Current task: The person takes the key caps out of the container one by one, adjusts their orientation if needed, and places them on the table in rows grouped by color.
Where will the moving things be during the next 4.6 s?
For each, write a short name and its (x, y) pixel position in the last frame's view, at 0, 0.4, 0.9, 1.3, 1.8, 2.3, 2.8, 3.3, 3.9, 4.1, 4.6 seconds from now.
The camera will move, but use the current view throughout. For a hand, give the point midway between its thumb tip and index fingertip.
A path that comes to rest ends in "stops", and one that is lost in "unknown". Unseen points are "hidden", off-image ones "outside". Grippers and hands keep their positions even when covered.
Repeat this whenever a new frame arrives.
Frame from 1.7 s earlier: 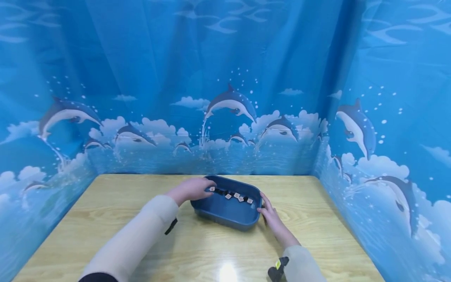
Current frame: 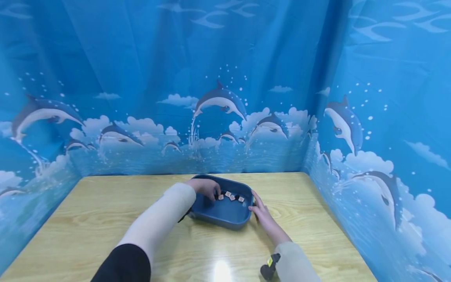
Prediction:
black keycap: (216, 196) (217, 199) (216, 201) (217, 202) (217, 198) (219, 198) (216, 208) (201, 217) (189, 227) (191, 229) (204, 236)
left hand: (217, 200) (217, 204) (216, 208) (217, 206) (217, 201) (223, 204) (220, 213) (204, 220) (189, 229) (191, 232) (204, 239)

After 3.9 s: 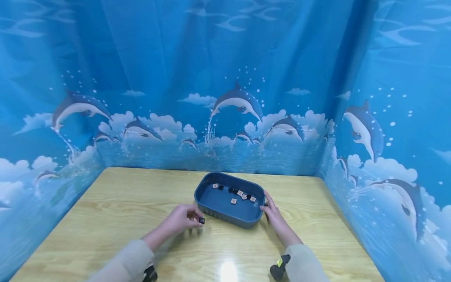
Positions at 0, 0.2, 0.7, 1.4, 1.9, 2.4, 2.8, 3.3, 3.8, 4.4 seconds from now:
black keycap: (202, 221) (204, 224) (216, 231) (223, 235) stops
left hand: (202, 223) (204, 226) (216, 234) (223, 238) (221, 235) (222, 218) (224, 203) (223, 193) stops

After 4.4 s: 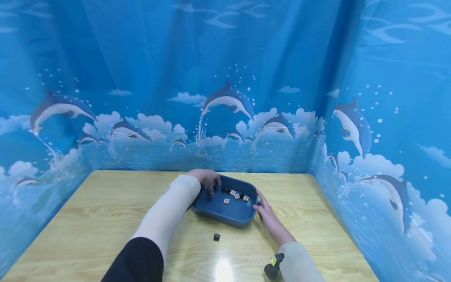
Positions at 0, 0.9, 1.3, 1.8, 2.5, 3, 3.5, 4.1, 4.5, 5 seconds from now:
black keycap: (214, 188) (218, 198) (218, 201) (214, 193) (215, 194) (214, 198) (208, 215) (209, 230) (210, 234) (211, 235)
left hand: (217, 191) (218, 205) (218, 206) (215, 197) (217, 197) (216, 200) (210, 216) (209, 234) (209, 237) (211, 239)

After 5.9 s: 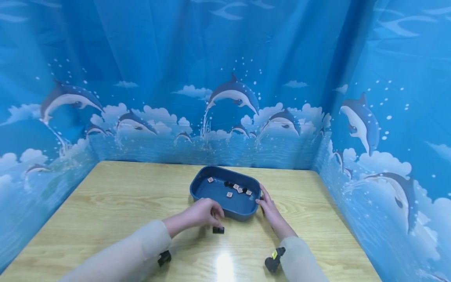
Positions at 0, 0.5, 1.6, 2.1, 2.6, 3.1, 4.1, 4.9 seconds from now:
left hand: (222, 223) (229, 209) (234, 186) (234, 186) (233, 187) (233, 195) (226, 189) (226, 191)

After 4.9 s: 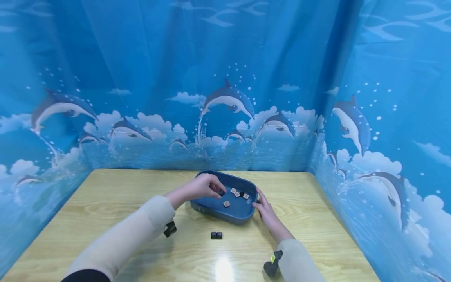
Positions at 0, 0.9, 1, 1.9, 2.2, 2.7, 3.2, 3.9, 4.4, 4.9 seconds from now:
black keycap: (221, 193) (209, 221) (208, 224) (207, 234) stops
left hand: (223, 196) (210, 224) (209, 227) (206, 239) (207, 238) (209, 236) (216, 224) (223, 203) (224, 193) (225, 192)

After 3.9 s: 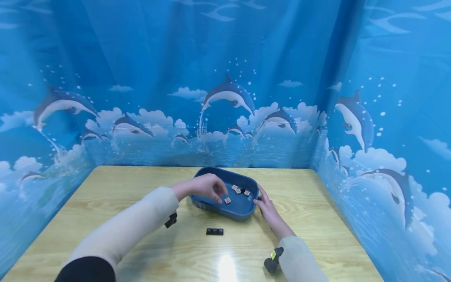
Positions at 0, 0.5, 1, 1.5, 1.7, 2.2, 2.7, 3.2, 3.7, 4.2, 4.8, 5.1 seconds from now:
black keycap: (223, 186) (223, 186) (223, 186) (223, 186) (223, 186) (224, 186) (224, 189) (228, 189) (229, 189) (224, 194) (211, 208) (205, 215)
left hand: (224, 200) (224, 190) (226, 189) (226, 189) (227, 189) (225, 190) (224, 192) (230, 190) (231, 191) (225, 195) (212, 210) (205, 216)

